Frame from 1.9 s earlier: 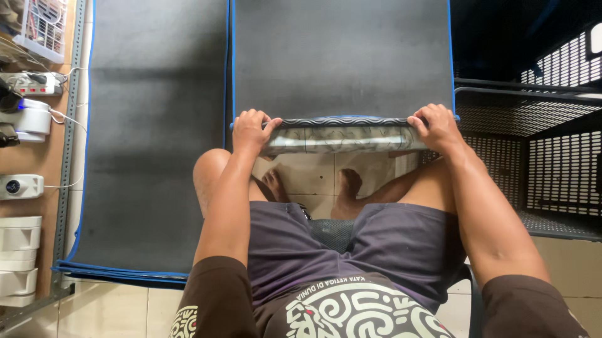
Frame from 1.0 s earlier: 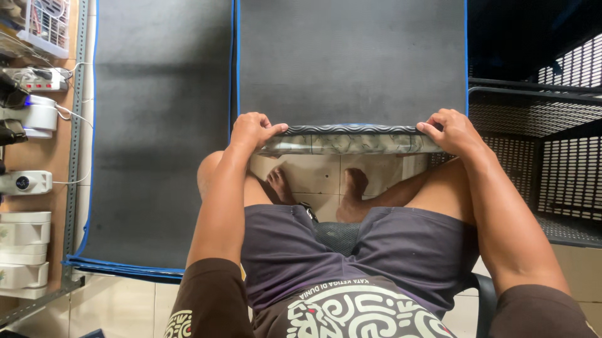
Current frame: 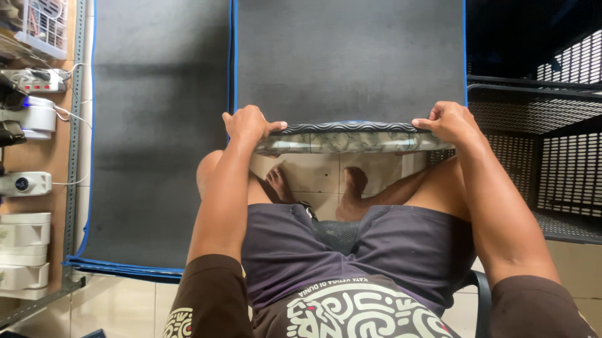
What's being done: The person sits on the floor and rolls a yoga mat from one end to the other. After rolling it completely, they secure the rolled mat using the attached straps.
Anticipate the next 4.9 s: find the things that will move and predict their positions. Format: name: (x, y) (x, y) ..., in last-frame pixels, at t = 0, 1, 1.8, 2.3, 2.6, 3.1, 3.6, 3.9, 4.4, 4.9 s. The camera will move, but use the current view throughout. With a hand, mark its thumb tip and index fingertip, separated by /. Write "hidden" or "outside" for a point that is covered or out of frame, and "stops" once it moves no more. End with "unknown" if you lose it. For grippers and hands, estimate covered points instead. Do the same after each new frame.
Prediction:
left hand: (285, 129)/(266, 132) (285, 139)/(280, 130) (285, 121)/(275, 122) (285, 119)/(266, 121) (284, 120)/(262, 121) (285, 119)/(274, 119) (281, 129)/(277, 115) (282, 121)/(278, 112) (285, 126)/(277, 127) (285, 127)/(274, 129)
right hand: (415, 126)/(430, 125) (406, 135)/(417, 124) (413, 120)/(422, 120) (414, 116)/(429, 118) (414, 110)/(425, 115) (412, 111)/(426, 115) (407, 130)/(422, 115) (411, 126)/(421, 110) (416, 130)/(423, 121) (416, 126)/(426, 123)

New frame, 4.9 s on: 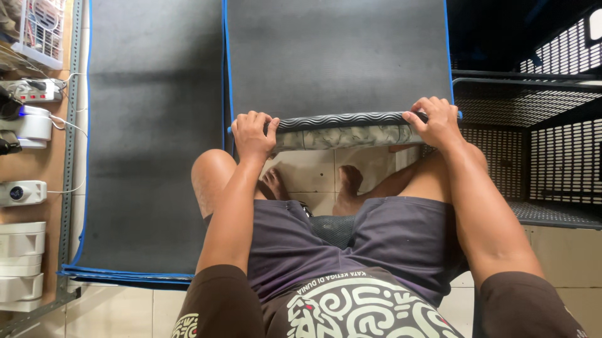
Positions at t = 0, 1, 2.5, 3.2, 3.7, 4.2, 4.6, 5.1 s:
left hand: (279, 121)/(268, 124) (289, 118)/(274, 122) (321, 129)/(311, 107) (335, 125)/(311, 114) (326, 120)/(311, 112) (330, 117)/(308, 111) (324, 112)/(314, 109) (327, 119)/(309, 103)
right hand: (405, 116)/(415, 113) (402, 105)/(413, 110) (375, 117)/(384, 101) (376, 124)/(381, 104) (371, 121)/(382, 103) (365, 121)/(381, 104) (364, 110)/(384, 103) (365, 116)/(382, 105)

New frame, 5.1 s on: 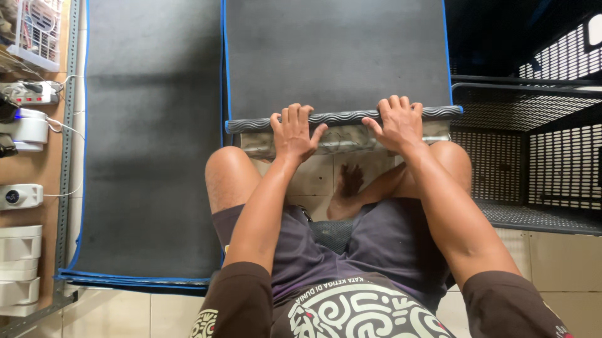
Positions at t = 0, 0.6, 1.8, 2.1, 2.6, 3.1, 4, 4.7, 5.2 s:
left hand: (326, 127)/(309, 110) (328, 127)/(308, 121) (319, 123)/(306, 115) (317, 118)/(304, 119) (318, 117)/(302, 119) (315, 128)/(301, 118) (321, 124)/(302, 118) (320, 124)/(302, 119) (320, 133)/(300, 117)

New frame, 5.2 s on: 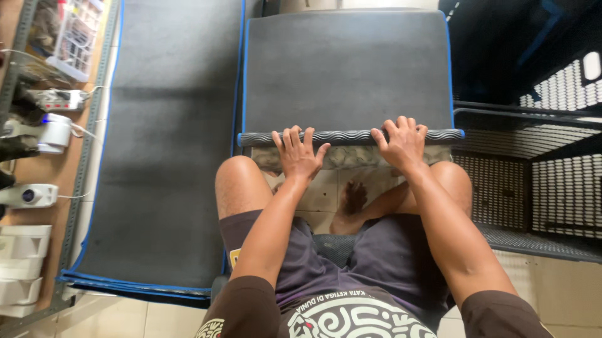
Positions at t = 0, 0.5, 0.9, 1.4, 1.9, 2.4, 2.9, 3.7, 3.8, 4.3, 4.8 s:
left hand: (328, 146)/(309, 130) (328, 140)/(308, 130) (328, 128)/(306, 126) (324, 138)/(307, 123) (326, 144)/(307, 134) (327, 143)/(310, 130) (326, 131)/(310, 126) (330, 150)/(309, 137) (330, 151)/(311, 138) (331, 149)/(310, 134) (331, 142)/(311, 131)
right hand: (373, 134)/(385, 130) (375, 145)/(390, 127) (374, 134)/(387, 121) (374, 129)/(388, 124) (372, 147)/(388, 131) (372, 141)/(389, 127) (370, 136)/(385, 123) (373, 144)/(388, 132) (373, 147)/(390, 134) (371, 147)/(386, 129) (369, 141)/(388, 128)

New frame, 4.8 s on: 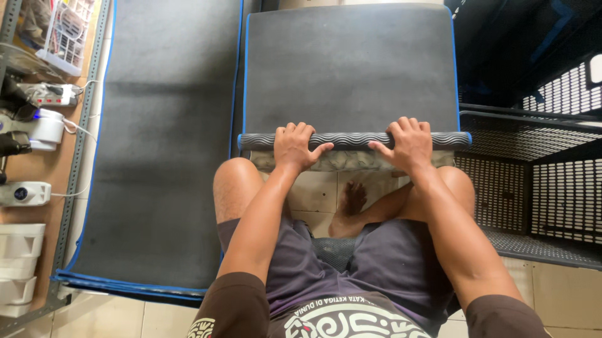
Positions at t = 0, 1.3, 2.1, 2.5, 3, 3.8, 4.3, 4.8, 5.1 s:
left hand: (332, 147)/(311, 135) (332, 154)/(307, 142) (330, 152)/(310, 137) (330, 148)/(310, 136) (333, 144)/(310, 131) (335, 152)/(308, 137) (336, 157)/(306, 147) (331, 155)/(311, 136) (330, 144)/(311, 132)
right hand: (371, 146)/(390, 133) (373, 143)/(390, 140) (368, 144)/(386, 133) (367, 155)/(387, 134) (365, 154)/(389, 133) (364, 151)/(391, 141) (367, 166)/(388, 144) (366, 157)/(389, 138) (371, 155)/(386, 130)

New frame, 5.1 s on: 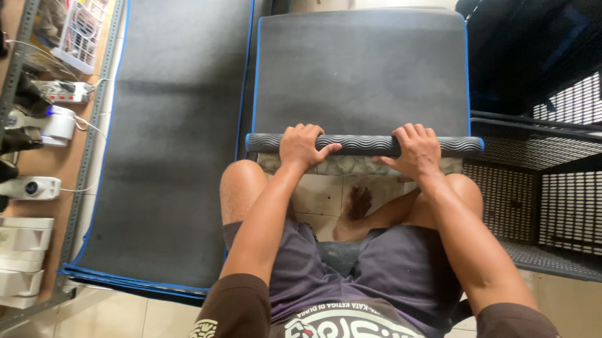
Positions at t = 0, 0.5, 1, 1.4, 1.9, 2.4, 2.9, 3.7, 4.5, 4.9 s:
left hand: (338, 148)/(320, 137) (341, 149)/(324, 130) (342, 144)/(323, 132) (343, 162)/(324, 144) (345, 154)/(325, 140) (262, 130)/(239, 116) (264, 128)/(254, 126) (263, 125)/(250, 124) (263, 122)/(247, 118) (280, 118)/(264, 127)
right hand: (379, 161)/(395, 136) (376, 148)/(394, 131) (376, 155)/(398, 135) (375, 165)/(399, 149) (377, 162)/(400, 146) (376, 151)/(398, 139) (417, 132)/(433, 137) (434, 127)/(446, 139) (433, 121)/(444, 130) (431, 118)/(447, 131)

